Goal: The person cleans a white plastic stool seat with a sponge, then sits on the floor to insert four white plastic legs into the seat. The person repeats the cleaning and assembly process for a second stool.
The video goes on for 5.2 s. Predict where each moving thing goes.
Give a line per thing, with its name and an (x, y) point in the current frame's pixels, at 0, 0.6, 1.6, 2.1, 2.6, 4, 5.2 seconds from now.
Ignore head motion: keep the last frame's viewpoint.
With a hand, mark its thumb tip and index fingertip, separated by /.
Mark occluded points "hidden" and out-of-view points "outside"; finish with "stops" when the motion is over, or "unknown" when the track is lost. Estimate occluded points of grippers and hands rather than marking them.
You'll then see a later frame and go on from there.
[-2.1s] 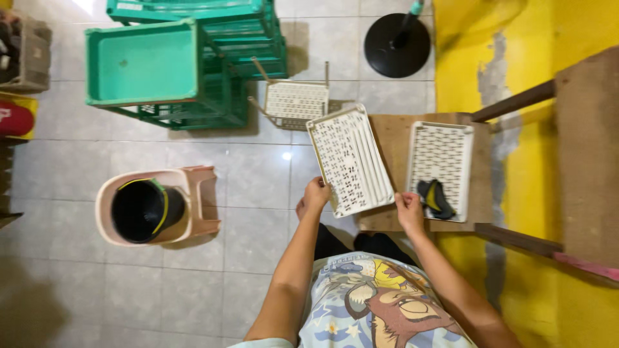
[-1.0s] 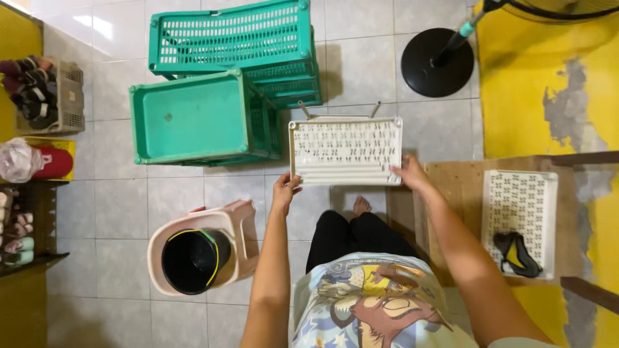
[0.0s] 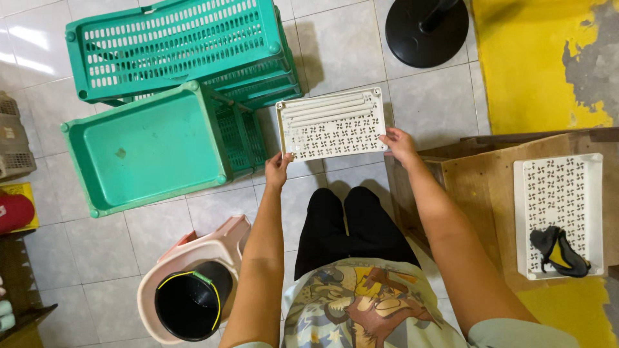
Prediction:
white perforated plastic seat: (333, 125) (332, 126) (331, 132) (333, 130) (329, 130) (329, 139) (329, 139)
left hand: (290, 151)/(284, 149) (287, 130)/(278, 130) (282, 107)/(283, 108) (285, 109)/(272, 107) (304, 140)/(281, 125) (307, 149)/(304, 144) (272, 135)/(272, 128)
right hand: (379, 137)/(382, 128) (375, 117)/(386, 110) (369, 98)/(368, 96) (370, 96)/(377, 85) (355, 132)/(370, 109) (334, 146)/(332, 138) (270, 123)/(269, 117)

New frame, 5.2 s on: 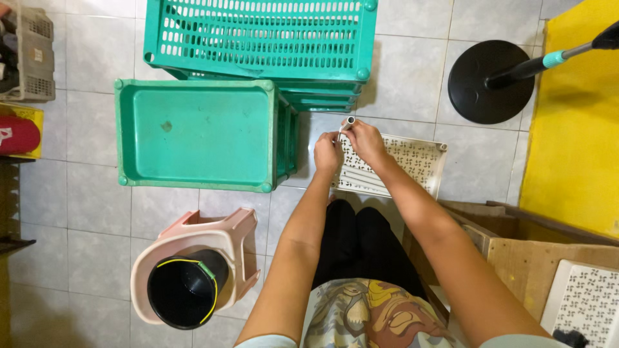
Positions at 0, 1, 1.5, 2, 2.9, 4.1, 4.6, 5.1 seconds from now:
white plastic leg: (344, 129) (347, 113) stops
white plastic leg: hidden (470, 141) (487, 136) (473, 135) (456, 129) stops
white plastic leg: hidden hidden hidden hidden (358, 159) (325, 182) (336, 173) (336, 173)
white plastic leg: hidden hidden hidden hidden (389, 186) (375, 184) (455, 179) (436, 191)
left hand: (337, 141)/(338, 134) (392, 162)/(398, 146) (414, 184)/(408, 167) (412, 183)/(407, 162) (322, 177)/(321, 167) (334, 179)/(322, 173) (374, 209)/(384, 187) (375, 205)/(387, 183)
right hand: (343, 130)/(344, 124) (461, 143)/(465, 140) (482, 138)/(489, 134) (459, 139)/(470, 143) (347, 161)/(353, 153) (366, 184)/(367, 177) (445, 182)/(454, 181) (437, 195)/(441, 192)

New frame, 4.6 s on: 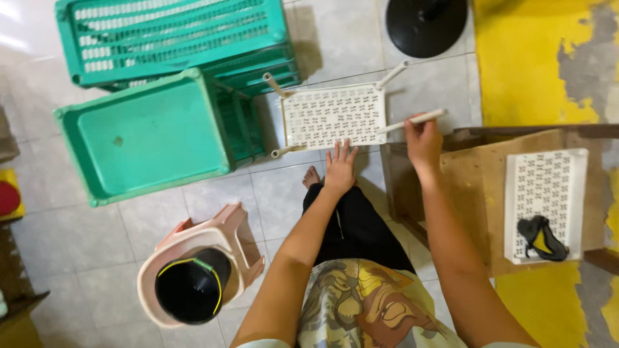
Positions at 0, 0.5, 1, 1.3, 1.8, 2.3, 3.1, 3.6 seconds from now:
white perforated plastic seat: (545, 206) (545, 206) (545, 206) (545, 206) (545, 206) (545, 206) (533, 210) (541, 248)
black and yellow sponge: (542, 238) (542, 238) (542, 238) (542, 238) (542, 238) (542, 238) (548, 259) (589, 204)
white plastic leg: (416, 120) (402, 137) (399, 144) (410, 136) stops
left hand: (351, 172)/(354, 148) (351, 169)/(357, 144) (355, 170)/(361, 143) (383, 171)/(379, 154) (457, 224)/(463, 216) (502, 246)/(496, 240) (489, 222)/(493, 218) (485, 263)/(481, 252)
right hand: (406, 125)/(414, 121) (402, 138)/(405, 135) (392, 146)/(401, 141) (401, 165)/(407, 160) (468, 225)/(469, 223) (513, 249)/(524, 244) (530, 273)/(553, 260) (575, 225)/(607, 212)

